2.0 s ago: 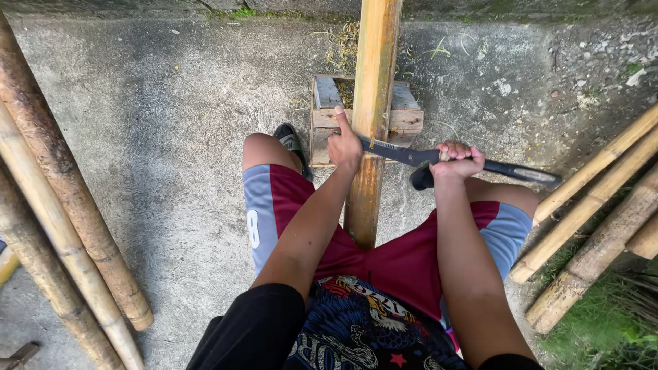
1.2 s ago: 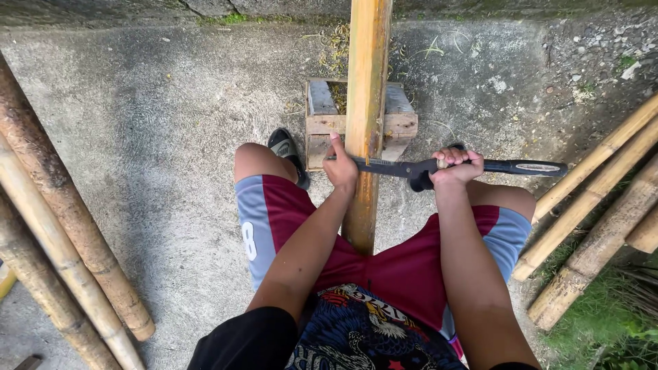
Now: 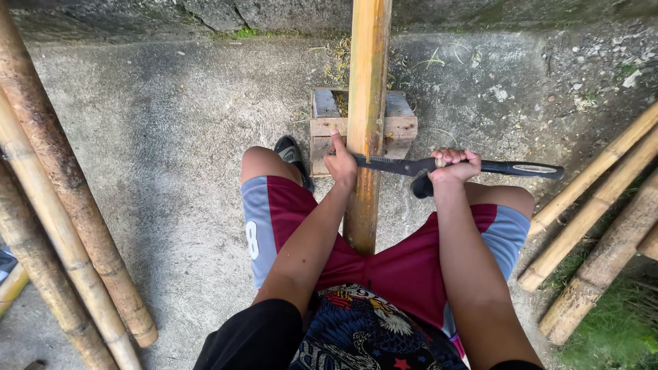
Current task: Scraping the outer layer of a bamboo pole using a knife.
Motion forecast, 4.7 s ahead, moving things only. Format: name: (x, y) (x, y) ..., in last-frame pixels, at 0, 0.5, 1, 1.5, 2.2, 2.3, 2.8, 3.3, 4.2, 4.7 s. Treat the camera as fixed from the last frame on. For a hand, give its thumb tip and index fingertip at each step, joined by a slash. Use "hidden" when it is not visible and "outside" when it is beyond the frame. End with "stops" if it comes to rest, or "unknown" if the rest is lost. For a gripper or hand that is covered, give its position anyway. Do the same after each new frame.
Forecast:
long black-handled knife: (440, 164) (440, 161) (440, 154) (442, 133) (443, 107) (443, 106) (444, 60) (446, 12) outside outside
left hand: (334, 128)/(345, 141) (334, 128)/(348, 144) (334, 115)/(344, 133) (331, 95)/(342, 115) (331, 73)/(343, 98) (330, 71)/(336, 94) (331, 12)/(341, 48) outside/(346, 14) outside outside
right hand: (470, 150)/(464, 161) (471, 146)/(466, 157) (472, 141)/(466, 152) (471, 120)/(467, 130) (474, 91)/(471, 103) (473, 90)/(471, 101) (477, 47)/(472, 57) outside/(476, 6) outside outside

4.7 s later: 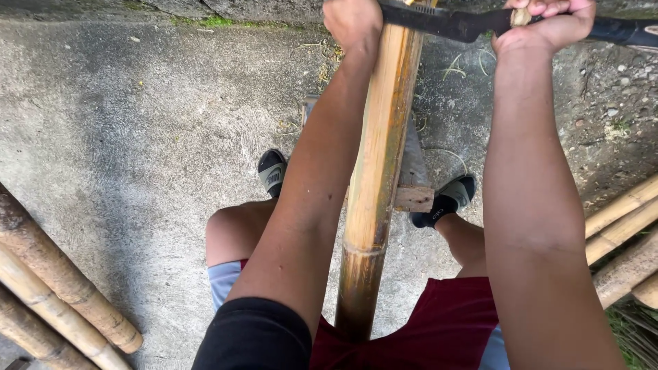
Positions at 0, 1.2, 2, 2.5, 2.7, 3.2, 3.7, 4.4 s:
long black-handled knife: (516, 20) (507, 50) (509, 37) (496, 86) (502, 20) (526, 28) (532, 18) outside
left hand: outside/(355, 9) outside/(366, 32) outside/(363, 18) (349, 13)/(365, 60) outside/(364, 20) outside/(366, 7) outside/(373, 19) outside/(355, 4)
right hand: outside/(564, 14) (564, 27)/(547, 45) (576, 7)/(556, 31) (554, 64)/(538, 84) outside/(552, 12) outside/(579, 19) outside/(591, 6) unknown

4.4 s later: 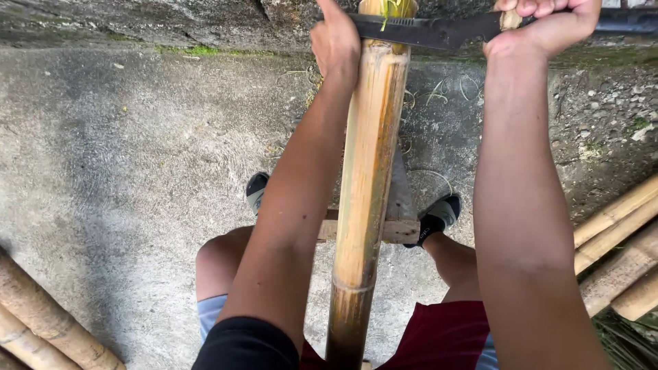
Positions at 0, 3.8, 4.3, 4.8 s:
long black-handled knife: (506, 24) (528, 34) (522, 17) (520, 15)
left hand: outside/(342, 32) (351, 7)/(367, 42) outside/(361, 18) outside/(357, 13)

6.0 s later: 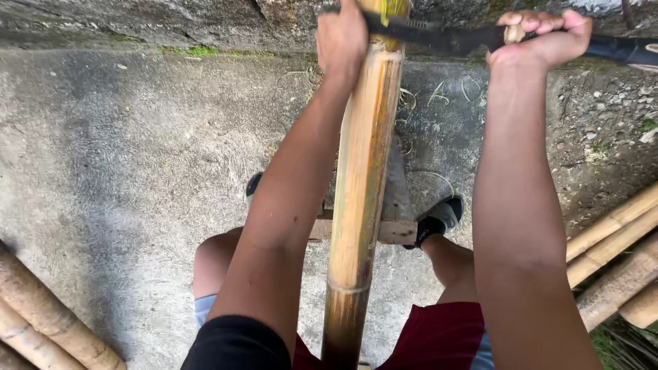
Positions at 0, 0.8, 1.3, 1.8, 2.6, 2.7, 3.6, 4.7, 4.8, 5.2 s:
long black-handled knife: (510, 37) (511, 17) (504, 45) (498, 57) (497, 30) (494, 47) (523, 49) (514, 62) (518, 51) (525, 16)
left hand: outside/(352, 26) outside/(349, 13) outside/(359, 31) outside/(355, 41) outside/(340, 3) outside/(346, 32) (330, 20)/(358, 64) (331, 20)/(359, 60) (331, 5)/(356, 46) outside/(358, 25)
right hand: (575, 1)/(561, 24) outside/(562, 11) (557, 26)/(543, 45) (554, 33)/(540, 52) (544, 9)/(535, 26) (544, 24)/(534, 43) (609, 9)/(587, 32) (594, 25)/(573, 49) (599, 17)/(578, 39) outside/(584, 1)

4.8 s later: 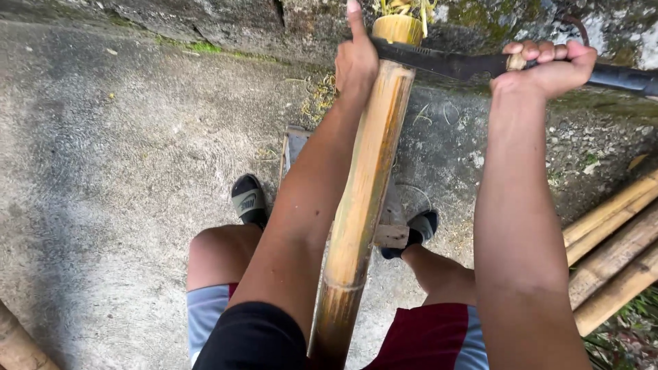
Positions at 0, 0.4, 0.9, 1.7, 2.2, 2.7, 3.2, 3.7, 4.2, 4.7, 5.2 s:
long black-handled knife: (512, 65) (518, 35) (517, 24) (487, 104) (475, 101) (471, 95) (484, 69) (479, 55) (469, 86) (466, 67) (464, 62)
left hand: (349, 8)/(364, 52) outside/(367, 32) (352, 5)/(360, 34) (384, 23)/(373, 60) (375, 0)/(367, 49) outside/(366, 45) outside/(362, 23) outside/(361, 17) outside/(357, 47) outside/(356, 27) outside/(355, 15)
right hand: (579, 41)/(562, 58) (584, 6)/(567, 26) unknown

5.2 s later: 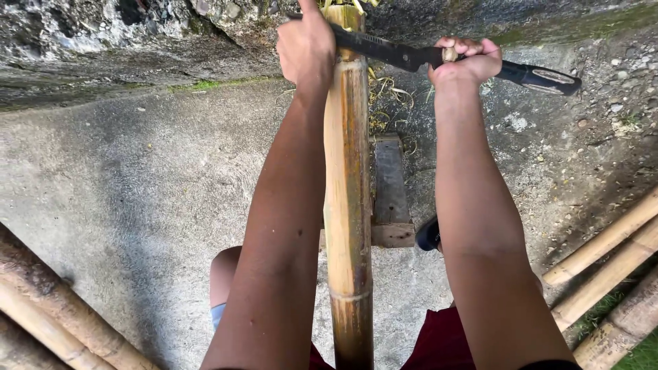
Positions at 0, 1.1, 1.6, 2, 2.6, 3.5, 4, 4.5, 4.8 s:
long black-handled knife: (444, 57) (433, 77) (445, 41) (439, 84) (435, 79) (449, 66) (451, 106) (467, 99) (464, 105)
left hand: outside/(315, 40) (305, 1)/(319, 57) outside/(311, 25) (311, 16)/(320, 66) (315, 5)/(321, 56) outside/(324, 43) (315, 46)/(327, 90) (310, 49)/(323, 91) (308, 49)/(322, 88)
right hand: (483, 41)/(476, 54) (474, 63)/(467, 74) (491, 19)/(481, 34) (480, 70)/(473, 82) (474, 65)/(469, 74) (490, 59)/(481, 66) (495, 85)/(488, 97) (520, 73)/(507, 92) (513, 80)/(503, 96)

